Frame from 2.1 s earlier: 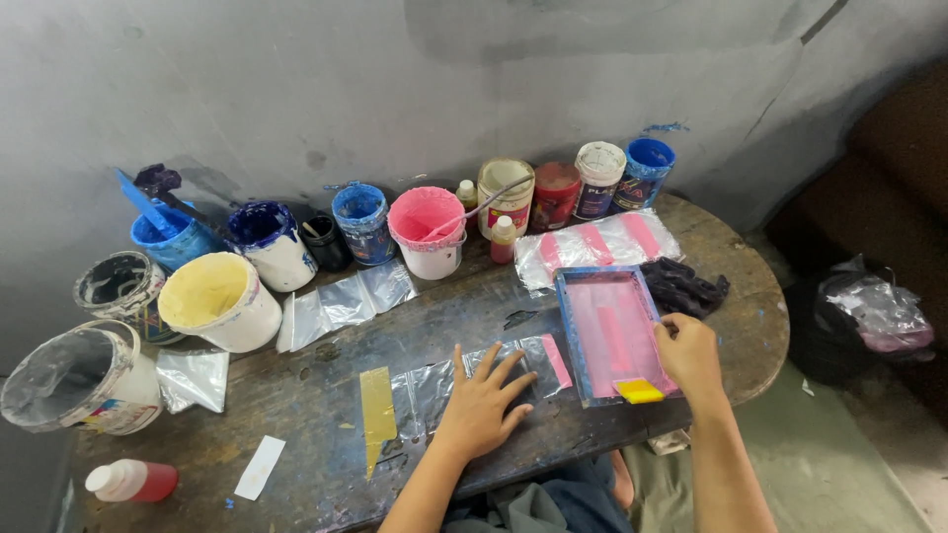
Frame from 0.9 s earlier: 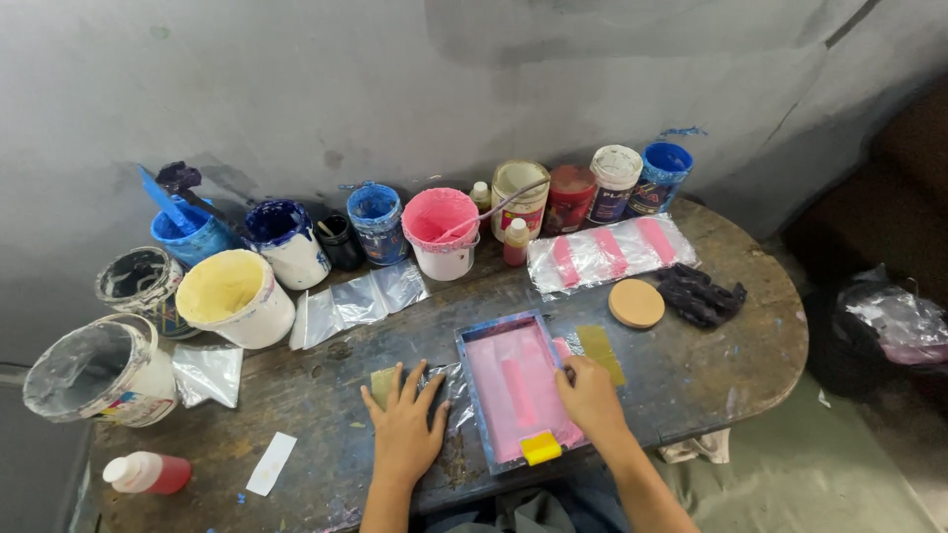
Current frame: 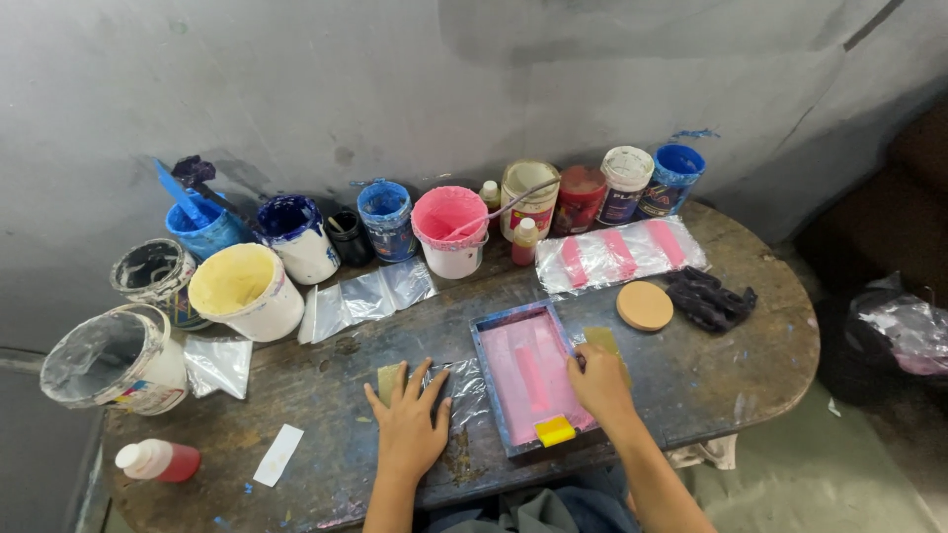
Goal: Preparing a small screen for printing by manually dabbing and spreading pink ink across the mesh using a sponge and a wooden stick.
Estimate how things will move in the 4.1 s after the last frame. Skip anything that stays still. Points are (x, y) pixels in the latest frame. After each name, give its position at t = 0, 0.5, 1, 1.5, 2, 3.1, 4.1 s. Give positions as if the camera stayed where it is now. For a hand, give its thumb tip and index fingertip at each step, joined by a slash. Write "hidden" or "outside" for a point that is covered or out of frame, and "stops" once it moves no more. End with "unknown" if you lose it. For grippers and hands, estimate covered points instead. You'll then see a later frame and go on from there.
small yellow squeegee: (555, 431) (555, 431) (555, 431) (555, 431) (555, 431) (550, 429) (521, 345)
left hand: (447, 399)/(447, 373) (445, 397)/(443, 371) (425, 396)/(427, 377) (444, 400)/(444, 381) (442, 399)/(443, 382) (515, 451)/(486, 372) (510, 437)/(486, 377)
right hand: (574, 360)/(574, 369) (572, 362)/(573, 369) (571, 362)/(572, 361) (572, 362)/(571, 357) (567, 364)/(571, 363) (559, 432)/(549, 428) (531, 346)/(521, 342)

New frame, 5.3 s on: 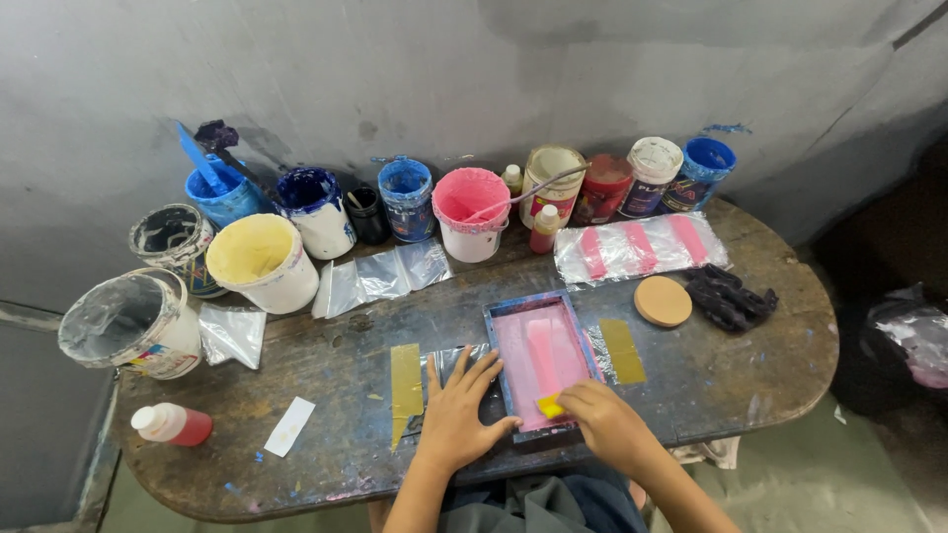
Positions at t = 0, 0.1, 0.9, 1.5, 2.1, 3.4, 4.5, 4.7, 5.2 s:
small yellow squeegee: (551, 404) (556, 402) (548, 320) (568, 389) (534, 403) (548, 345) (510, 352) (514, 374) (536, 420)
left hand: (522, 420)/(502, 361) (523, 420)/(503, 360) (525, 420)/(504, 361) (524, 418)/(501, 361) (524, 423)/(501, 361) (523, 423)/(502, 360) (525, 424)/(492, 349) (523, 424)/(494, 354) (496, 373)/(497, 365)
right hand: (575, 408)/(558, 404) (577, 397)/(564, 400) (572, 325)/(550, 318) (592, 408)/(565, 387) (549, 414)/(532, 402) (559, 352)/(543, 346) (531, 360)/(510, 347) (537, 384)/(516, 367) (553, 417)/(534, 423)

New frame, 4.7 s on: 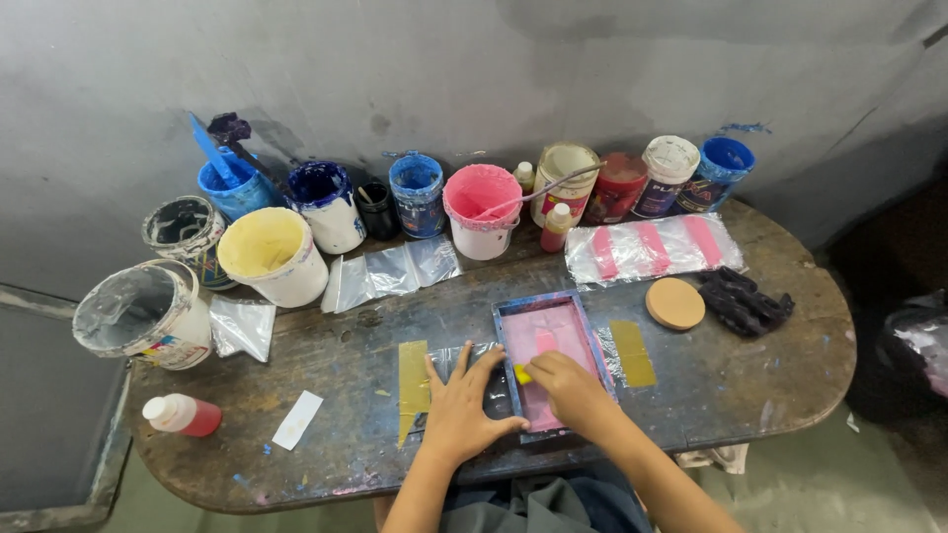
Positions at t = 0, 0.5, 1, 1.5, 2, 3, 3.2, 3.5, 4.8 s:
small yellow squeegee: (523, 373) (544, 421) (544, 313) (542, 339) (551, 386) (563, 308) (556, 308) (566, 338) (551, 365)
left hand: (532, 425)/(504, 353) (506, 372)/(506, 365) stops
right hand: (545, 385)/(525, 366) (562, 418)/(542, 424) (549, 319)/(544, 313) (560, 345)/(544, 340) (577, 399)/(553, 383) (572, 312)/(566, 310) (570, 307)/(560, 308) (582, 340)/(569, 340) (563, 372)/(554, 364)

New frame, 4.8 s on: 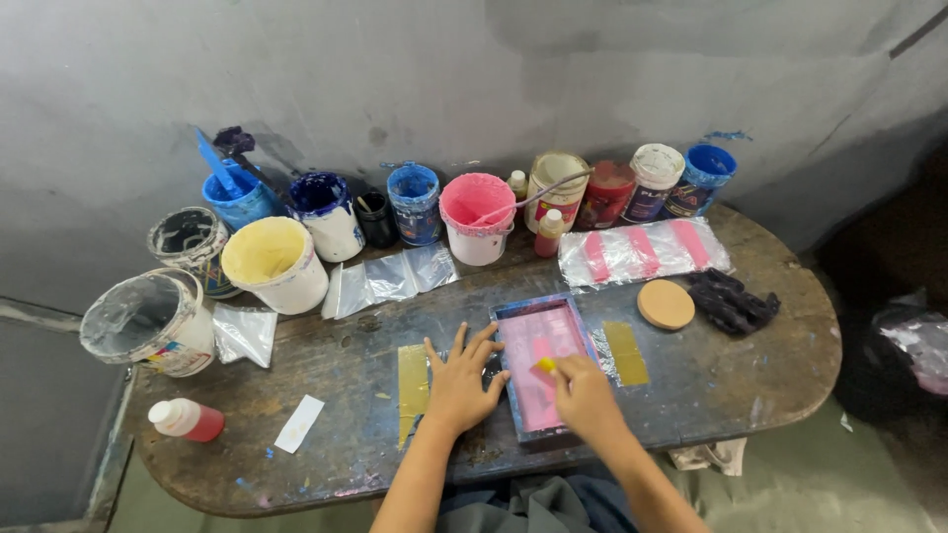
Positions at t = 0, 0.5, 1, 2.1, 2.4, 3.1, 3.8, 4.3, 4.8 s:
small yellow squeegee: (545, 366) (527, 322) (554, 410) (516, 314) (505, 322) (525, 391) (547, 324) (535, 346) (551, 405)
right hand: (557, 372)/(549, 364) (535, 328)/(526, 325) (572, 415)/(554, 411) (521, 323)/(522, 323) (512, 327)/(509, 330) (547, 399)/(525, 388) (556, 327)/(549, 330) (553, 347)/(539, 345) (569, 410)/(551, 406)

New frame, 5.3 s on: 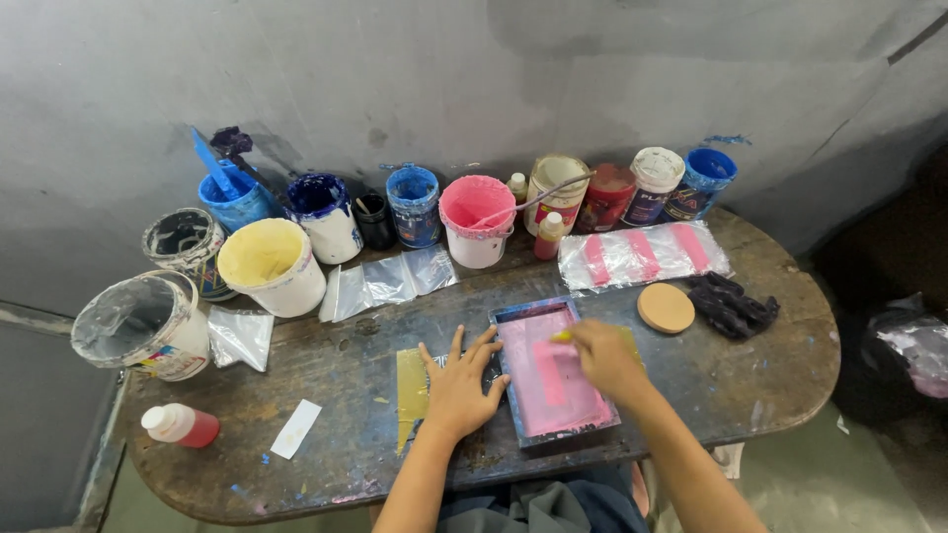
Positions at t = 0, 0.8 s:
small yellow squeegee: (563, 336) (567, 366)
right hand: (582, 342)/(561, 340) (586, 367)/(570, 366)

